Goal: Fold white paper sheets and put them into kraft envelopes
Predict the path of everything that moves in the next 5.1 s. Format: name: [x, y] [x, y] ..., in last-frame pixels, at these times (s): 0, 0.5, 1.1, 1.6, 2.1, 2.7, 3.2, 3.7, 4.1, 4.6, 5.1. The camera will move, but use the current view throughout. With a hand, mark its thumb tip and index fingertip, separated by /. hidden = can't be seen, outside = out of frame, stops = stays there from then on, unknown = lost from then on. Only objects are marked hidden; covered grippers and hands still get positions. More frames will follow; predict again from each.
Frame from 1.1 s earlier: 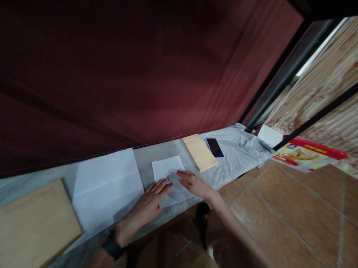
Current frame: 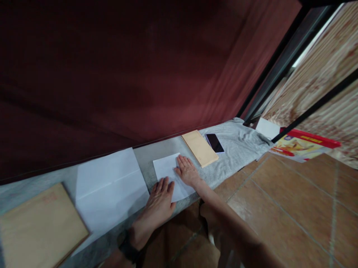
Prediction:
left hand: [171, 201]/[174, 184] [178, 197]/[175, 182] [175, 193]/[177, 180] [179, 179]/[178, 169] [177, 166]/[177, 157] [160, 175]/[155, 165] [175, 187]/[174, 175] [167, 200]/[177, 187] [168, 205]/[176, 188] [177, 186]/[178, 173] [172, 188]/[175, 174]
right hand: [175, 169]/[177, 158] [176, 179]/[173, 169] [186, 195]/[182, 180] [190, 192]/[182, 182] [189, 191]/[182, 183] [186, 191]/[182, 183] [189, 190]/[181, 181] [195, 187]/[183, 181] [195, 188]/[183, 178] [195, 188]/[183, 178] [175, 192]/[174, 175]

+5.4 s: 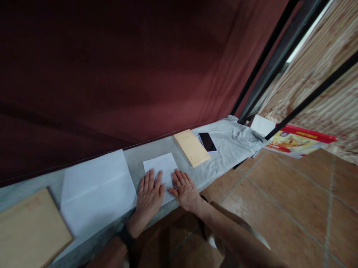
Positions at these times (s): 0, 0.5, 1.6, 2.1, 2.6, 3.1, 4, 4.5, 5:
folded white paper sheet: [163, 177] [165, 181] [160, 159] [161, 180] [161, 186] [160, 184] [162, 179] [162, 175] [161, 174]
right hand: [170, 191]/[172, 175] [177, 172]/[177, 164] [176, 157]/[174, 157] [180, 192]/[174, 192] [175, 201]/[167, 202] [174, 197]/[166, 196] [179, 184]/[176, 184] [175, 171]/[176, 175] [175, 169]/[177, 171]

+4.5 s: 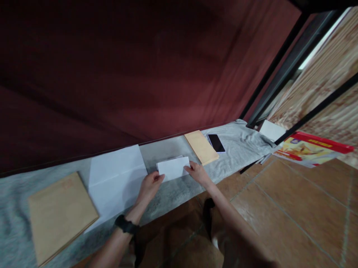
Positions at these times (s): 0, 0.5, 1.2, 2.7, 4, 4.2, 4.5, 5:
left hand: [164, 176]/[161, 182] [160, 174]/[160, 179] [158, 173]/[158, 175] [158, 172]/[158, 171] [161, 170]/[160, 168] [174, 170]/[173, 161] [176, 172]/[172, 162] [172, 174]/[168, 164]
right hand: [186, 167]/[186, 171] [185, 165]/[186, 168] [183, 164]/[187, 164] [173, 170]/[176, 160] [172, 171]/[176, 160] [174, 171]/[175, 160] [174, 171]/[175, 160] [178, 169]/[180, 159]

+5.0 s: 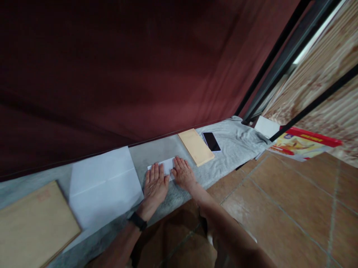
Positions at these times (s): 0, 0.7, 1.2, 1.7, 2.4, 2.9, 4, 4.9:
folded white paper sheet: [164, 172] [164, 171] [164, 171] [164, 171] [164, 171] [164, 170] [173, 168] [171, 174]
left hand: [166, 177]/[161, 166] [165, 178]/[161, 167] [172, 186]/[169, 173] [173, 193]/[161, 179] [173, 178]/[172, 167] [172, 180]/[170, 168] [159, 178]/[166, 176] [174, 180]/[168, 168]
right hand: [172, 171]/[174, 160] [168, 174]/[169, 164] [170, 173]/[172, 161] [174, 172]/[176, 161] [176, 171]/[176, 161] [180, 165]/[179, 164] [186, 162]/[181, 165] [174, 178]/[173, 166]

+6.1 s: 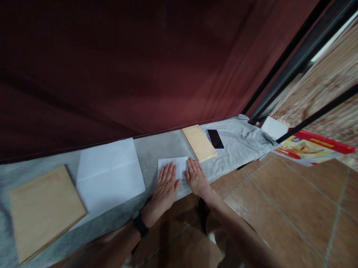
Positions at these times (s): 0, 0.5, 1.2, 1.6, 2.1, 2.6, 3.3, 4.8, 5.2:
left hand: [177, 181]/[174, 166] [174, 183]/[177, 171] [169, 177]/[165, 164] [166, 179]/[166, 166] [165, 181]/[164, 167] [172, 178]/[170, 164] [167, 172]/[164, 161] [162, 180]/[175, 173] [164, 183]/[171, 171]
right hand: [186, 172]/[187, 161] [173, 174]/[173, 164] [181, 173]/[184, 162] [183, 172]/[186, 161] [173, 175]/[177, 162] [177, 175]/[180, 162] [181, 165]/[178, 156] [169, 169]/[165, 163] [170, 172]/[168, 163]

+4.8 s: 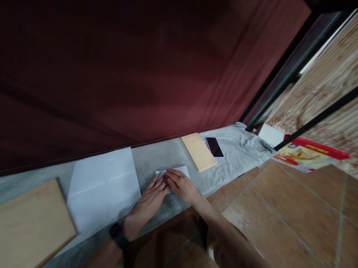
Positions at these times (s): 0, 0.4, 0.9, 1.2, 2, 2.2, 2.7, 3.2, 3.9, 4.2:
left hand: [160, 192]/[174, 184] [163, 196]/[170, 182] [177, 186]/[170, 172] [170, 185]/[163, 173] [171, 197]/[169, 182] [180, 206]/[176, 188] [176, 210]/[172, 190] [171, 207]/[163, 191] [172, 186]/[173, 173] [171, 186]/[170, 173]
right hand: [168, 180]/[164, 174] [169, 184]/[167, 174] [174, 184]/[172, 172] [178, 182]/[178, 170] [184, 182]/[185, 170] [183, 182]/[183, 170] [175, 199]/[175, 182] [186, 192]/[187, 179] [172, 184]/[172, 173] [174, 183]/[173, 172]

